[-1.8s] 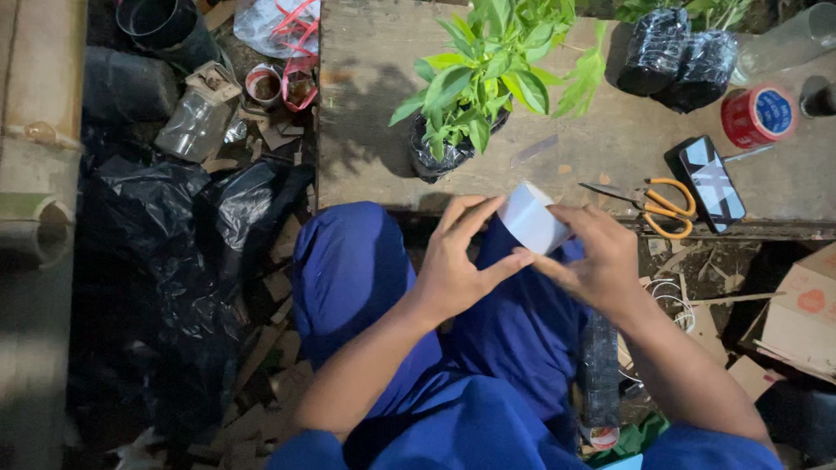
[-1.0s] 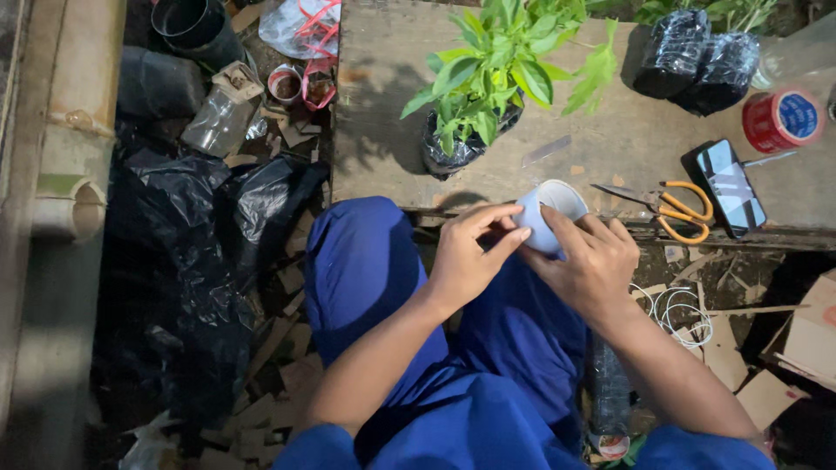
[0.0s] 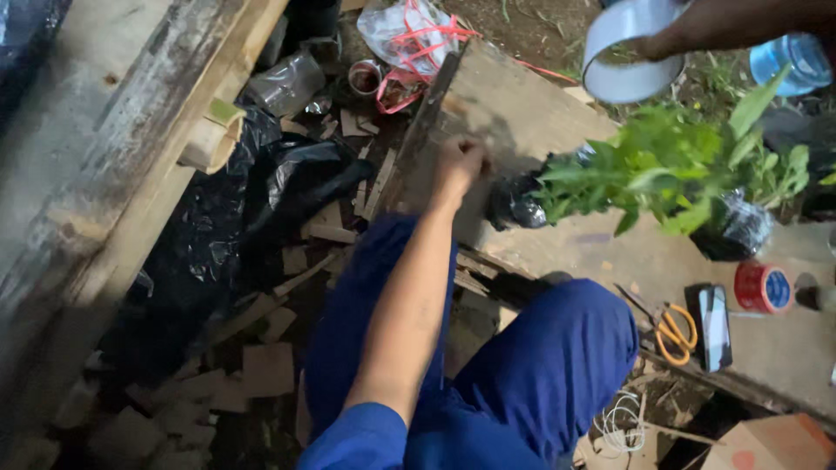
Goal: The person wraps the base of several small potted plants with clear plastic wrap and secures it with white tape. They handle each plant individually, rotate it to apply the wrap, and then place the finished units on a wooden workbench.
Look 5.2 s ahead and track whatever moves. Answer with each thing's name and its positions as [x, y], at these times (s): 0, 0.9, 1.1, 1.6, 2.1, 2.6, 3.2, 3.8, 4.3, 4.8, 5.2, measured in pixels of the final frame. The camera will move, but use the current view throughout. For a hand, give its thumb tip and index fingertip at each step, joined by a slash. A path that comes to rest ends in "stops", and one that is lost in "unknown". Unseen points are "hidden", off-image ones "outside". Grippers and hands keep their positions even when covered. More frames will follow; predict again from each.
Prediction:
roll of clear tape with white core: [600, 187] [605, 77] [598, 71] [591, 87] [615, 106] [650, 108] [717, 110] [617, 120] [631, 180] [606, 218] [602, 230]
bundle of seedlings in black plastic bags: [555, 193] [555, 193] [583, 161] [589, 161] [596, 170] [602, 136] [599, 172] [593, 173] [577, 175] [588, 177] [596, 193]
left hand: [485, 142]/[483, 151] [497, 175]/[484, 154] [550, 209]/[514, 140] [602, 211]/[577, 134] [593, 208]/[574, 145] [579, 171]/[566, 134] [562, 184]/[565, 152] [560, 194]/[556, 166] [553, 189]/[555, 160] [557, 192]/[557, 164] [562, 193]/[561, 169]

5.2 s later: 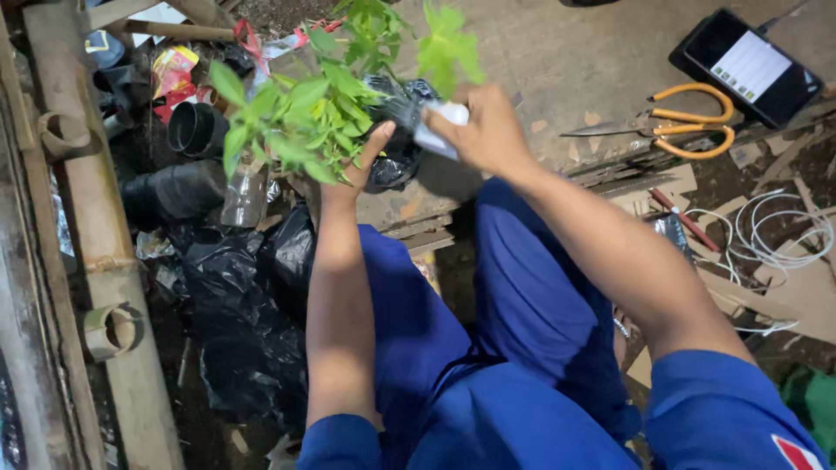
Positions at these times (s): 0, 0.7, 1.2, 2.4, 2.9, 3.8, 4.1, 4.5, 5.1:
roll of clear tape with white core: [441, 129] [426, 150] [387, 102] [403, 57] [404, 122] [392, 161] [391, 166] [386, 169] [386, 176]
bundle of seedlings in black plastic bags: [372, 128] [372, 126] [365, 111] [392, 84] [398, 59] [418, 78] [421, 72] [420, 75] [401, 77]
left hand: [389, 129]/[373, 111] [402, 186]/[362, 134] [376, 135]/[343, 115] [409, 150]/[377, 46] [381, 117]/[382, 42] [381, 145]/[405, 52] [396, 139]/[404, 49] [389, 137]/[403, 48] [398, 71]/[349, 34]
right hand: [422, 109]/[437, 114] [408, 126]/[419, 138] [381, 70]/[378, 86] [412, 63]/[406, 63] [410, 109]/[403, 118] [399, 157]/[397, 163] [395, 162]/[394, 161] [388, 164]/[391, 166] [382, 203]/[387, 185]

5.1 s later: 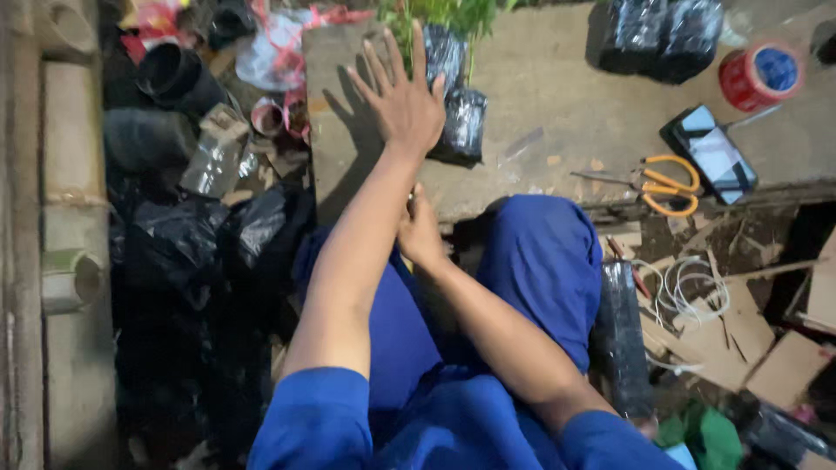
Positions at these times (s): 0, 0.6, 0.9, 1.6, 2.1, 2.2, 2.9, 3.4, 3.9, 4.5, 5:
roll of clear tape with white core: [412, 175] [414, 183] [404, 188] [405, 187] [412, 188] [410, 187] [413, 221] [407, 228] [355, 179] [360, 111] [414, 171]
bundle of seedlings in black plastic bags: [448, 85] [427, 86] [427, 86] [427, 86] [427, 86] [427, 86] [427, 86] [427, 86] [417, 70] [432, 86] [436, 85]
left hand: [443, 79]/[410, 30] [418, 186]/[409, 161] [407, 174]/[405, 161] [410, 169]/[391, 153] [417, 174]/[391, 149] [417, 176]/[399, 153] [422, 212]/[428, 194] [422, 222]/[431, 208] [324, 154]/[361, 147] [322, 87]/[348, 79] [388, 152]/[413, 140]
right hand: [396, 202]/[402, 186] [506, 170]/[491, 160] [525, 152]/[521, 138] [536, 144]/[538, 131] [452, 156]/[453, 149] [459, 167]/[457, 160] [445, 102]/[449, 45] [399, 130]/[386, 82] [420, 150]/[416, 73] [451, 127]/[463, 113] [467, 134]/[475, 55]

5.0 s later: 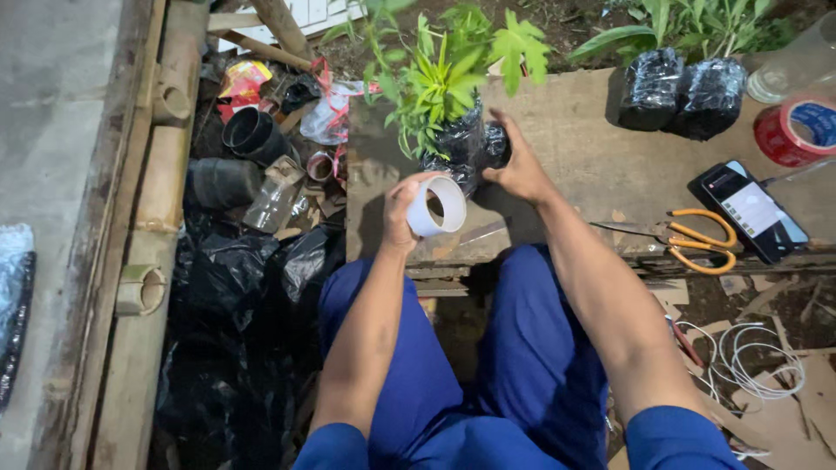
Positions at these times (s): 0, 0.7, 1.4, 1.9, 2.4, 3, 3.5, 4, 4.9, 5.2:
roll of clear tape with white core: [436, 206] [448, 224] [457, 230] [479, 258] [422, 198] [436, 228] [424, 115] [452, 106] [483, 107] [532, 106]
bundle of seedlings in black plastic bags: [460, 133] [472, 148] [487, 134] [485, 162] [450, 149] [450, 149] [486, 155] [496, 146] [485, 139] [491, 149]
left hand: [413, 189]/[437, 180] [441, 207]/[456, 196] [462, 209]/[458, 201] [483, 235]/[449, 180] [412, 173]/[410, 157] [430, 160]/[441, 155] [466, 106]/[466, 103] [499, 101]/[478, 97] [541, 154]/[480, 114] [540, 153]/[498, 119]
right hand: [488, 175]/[495, 108] [473, 174]/[517, 112] [479, 150]/[509, 93] [509, 166]/[514, 120] [430, 250]/[427, 196] [441, 247]/[441, 203] [437, 128]/[435, 77] [456, 122]/[463, 77] [455, 101]/[499, 81] [489, 97]/[516, 69]

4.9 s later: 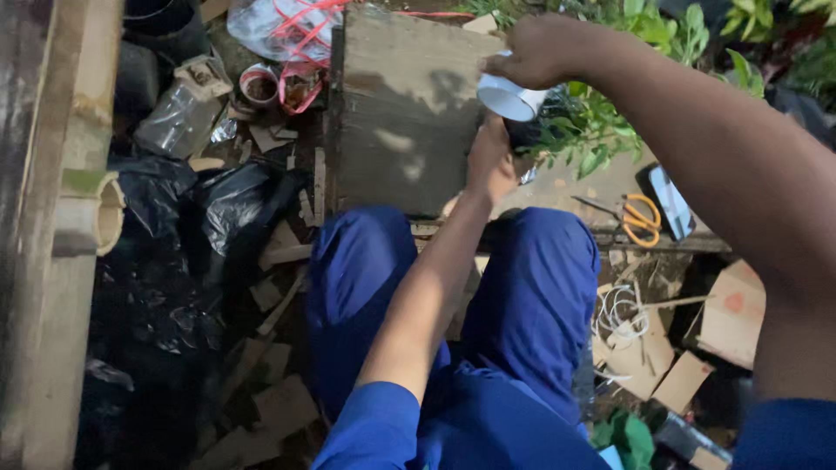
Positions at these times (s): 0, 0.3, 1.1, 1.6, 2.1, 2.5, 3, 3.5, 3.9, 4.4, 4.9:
roll of clear tape with white core: [512, 91] [562, 107] [559, 117] [552, 88] [545, 81] [545, 81] [573, 108] [559, 110] [591, 122] [610, 168] [576, 165]
bundle of seedlings in black plastic bags: [546, 131] [546, 142] [582, 172] [574, 155] [565, 145] [585, 149] [605, 147] [580, 145] [567, 123] [600, 131] [610, 129]
left hand: [542, 155]/[491, 96] [537, 154]/[507, 107] [540, 183]/[519, 115] [540, 165]/[526, 145] [509, 148]/[502, 140] [505, 139]/[496, 129] [502, 162]/[492, 135] [504, 164]/[486, 137] [456, 145]/[467, 130] [487, 140]/[474, 106] [493, 143]/[480, 100]
right hand: [485, 75]/[527, 69] [520, 83]/[550, 64] [533, 118]/[572, 100] [510, 67]/[549, 94] [565, 27]/[582, 51] [548, 177]/[550, 148] [589, 104]/[561, 132] [564, 96]/[551, 115] [566, 136]/[565, 140] [549, 185]/[568, 186] [528, 198]/[547, 186]

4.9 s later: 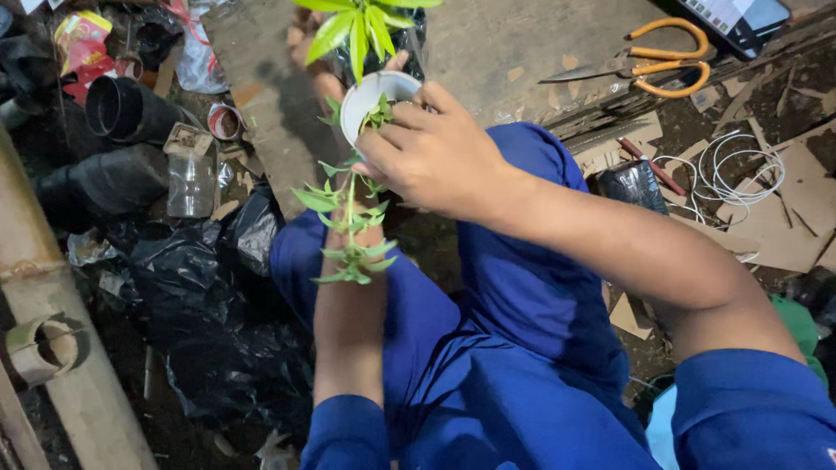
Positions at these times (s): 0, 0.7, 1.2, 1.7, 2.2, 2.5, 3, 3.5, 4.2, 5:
roll of clear tape with white core: [380, 110] [384, 102] [392, 99] [350, 108] [353, 98] [403, 84] [408, 29] [297, 27] outside [356, 80]
bundle of seedlings in black plastic bags: [372, 52] [386, 38] [382, 35] [378, 34] [381, 31] [386, 34] [379, 42] [306, 46] outside outside
left hand: [394, 72]/[350, 35] [408, 51]/[350, 0] [405, 49]/[345, 6] [411, 58]/[363, 17] [416, 64]/[380, 25] [413, 63]/[387, 27] [416, 97]/[399, 63] [311, 78]/[243, 36] [343, 62]/outside [354, 51]/outside
right hand: [366, 168]/[375, 146] [356, 154]/[370, 135] [371, 145]/[378, 124] [331, 156]/[329, 135] [342, 126]/[375, 112] [409, 86]/[442, 82] [404, 33]/[426, 32] outside/[305, 20] outside [362, 34]/[362, 57]

